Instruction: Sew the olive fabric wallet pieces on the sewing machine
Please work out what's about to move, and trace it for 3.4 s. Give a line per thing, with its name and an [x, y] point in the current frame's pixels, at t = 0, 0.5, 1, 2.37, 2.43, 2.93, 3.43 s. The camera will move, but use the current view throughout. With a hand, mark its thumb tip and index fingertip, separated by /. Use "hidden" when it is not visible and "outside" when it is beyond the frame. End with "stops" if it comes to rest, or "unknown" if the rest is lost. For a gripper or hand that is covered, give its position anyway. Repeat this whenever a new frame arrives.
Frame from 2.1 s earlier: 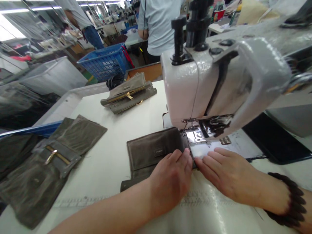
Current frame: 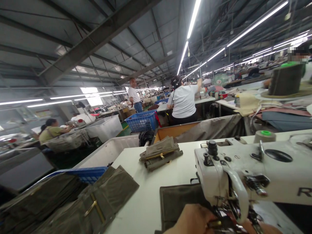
olive fabric wallet piece with zipper: hidden [188, 214] [188, 213] [186, 205] stops

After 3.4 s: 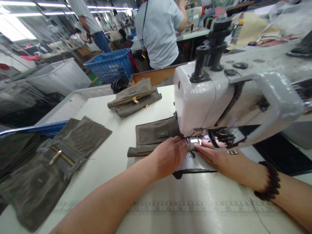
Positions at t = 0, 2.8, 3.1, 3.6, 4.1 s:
olive fabric wallet piece with zipper: [158, 140] outside outside hidden hidden
left hand: [186, 154]/[190, 150] outside outside unknown

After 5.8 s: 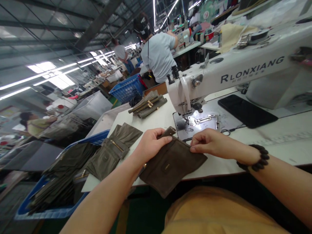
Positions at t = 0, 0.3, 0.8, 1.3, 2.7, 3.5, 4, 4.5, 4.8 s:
olive fabric wallet piece with zipper: [171, 164] [170, 162] [170, 162] [171, 164] [175, 134] [177, 137] stops
left hand: [173, 138]/[171, 139] [172, 137]/[170, 138] [172, 138]/[169, 138] [173, 139]/[171, 139] [181, 118]/[183, 115] [183, 119]/[187, 114] unknown
right hand: [189, 150]/[196, 154] [188, 149]/[195, 151] [189, 150]/[194, 152] [191, 154]/[187, 149] [192, 130]/[190, 132] unknown

